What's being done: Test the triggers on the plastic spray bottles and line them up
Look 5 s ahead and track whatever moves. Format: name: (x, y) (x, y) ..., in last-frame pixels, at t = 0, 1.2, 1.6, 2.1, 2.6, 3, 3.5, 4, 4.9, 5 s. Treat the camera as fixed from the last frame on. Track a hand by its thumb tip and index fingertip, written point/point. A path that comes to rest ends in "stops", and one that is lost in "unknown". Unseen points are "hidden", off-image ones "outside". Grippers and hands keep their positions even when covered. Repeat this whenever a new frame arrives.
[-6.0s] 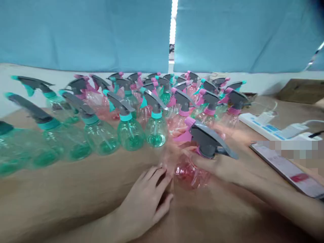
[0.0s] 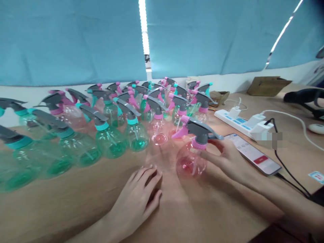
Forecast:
pink spray bottle: (193, 153) (221, 115) (219, 116) (216, 121) stops
green spray bottle: outside outside outside outside outside outside outside outside (76, 224) (105, 210)
left hand: (156, 190)/(162, 176) (207, 176)/(214, 170) (203, 179)/(211, 172) (184, 182)/(191, 173) (110, 227)/(120, 207) outside/(1, 242) outside outside outside/(69, 210) (118, 234)/(105, 194)
right hand: (195, 151)/(193, 143) (220, 108)/(220, 107) (218, 109)/(218, 105) (214, 157)/(208, 140) (131, 211)/(132, 183) outside/(47, 215) outside outside outside/(40, 193) outside/(59, 187)

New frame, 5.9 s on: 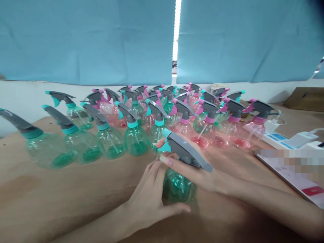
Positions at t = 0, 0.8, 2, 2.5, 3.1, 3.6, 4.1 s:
green spray bottle: (181, 177) (181, 173) (187, 173) (183, 171) stops
left hand: (191, 212)/(178, 160) (166, 201)/(166, 172) (165, 198)/(164, 172) stops
right hand: (164, 160)/(163, 148) (178, 165)/(161, 159) (180, 165)/(184, 175) (175, 164)/(168, 163) (175, 160)/(163, 155) (176, 161)/(169, 163) (175, 161)/(166, 164)

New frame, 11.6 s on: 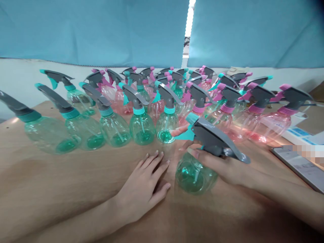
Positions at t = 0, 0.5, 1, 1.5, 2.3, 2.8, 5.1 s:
right hand: (190, 153)/(181, 158) (191, 153)/(189, 161) unknown

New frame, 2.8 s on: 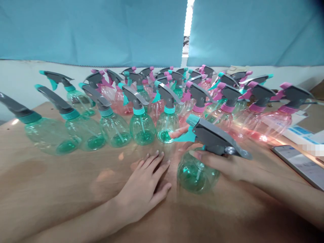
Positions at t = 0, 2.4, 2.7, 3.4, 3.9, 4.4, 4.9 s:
green spray bottle: (200, 163) (201, 162) (202, 166) (196, 176) outside hidden outside
green spray bottle: (46, 132) (46, 132) (46, 132) (46, 132) (46, 132) (46, 132) (46, 140)
left hand: (170, 184)/(170, 163) (169, 183)/(170, 163) (168, 183)/(169, 163) (169, 187)/(172, 163) (134, 233)/(117, 182) outside outside
right hand: (193, 153)/(177, 145) (197, 148)/(202, 148) (195, 148)/(196, 150) (188, 146)/(185, 150) (87, 188)/(86, 176) outside outside

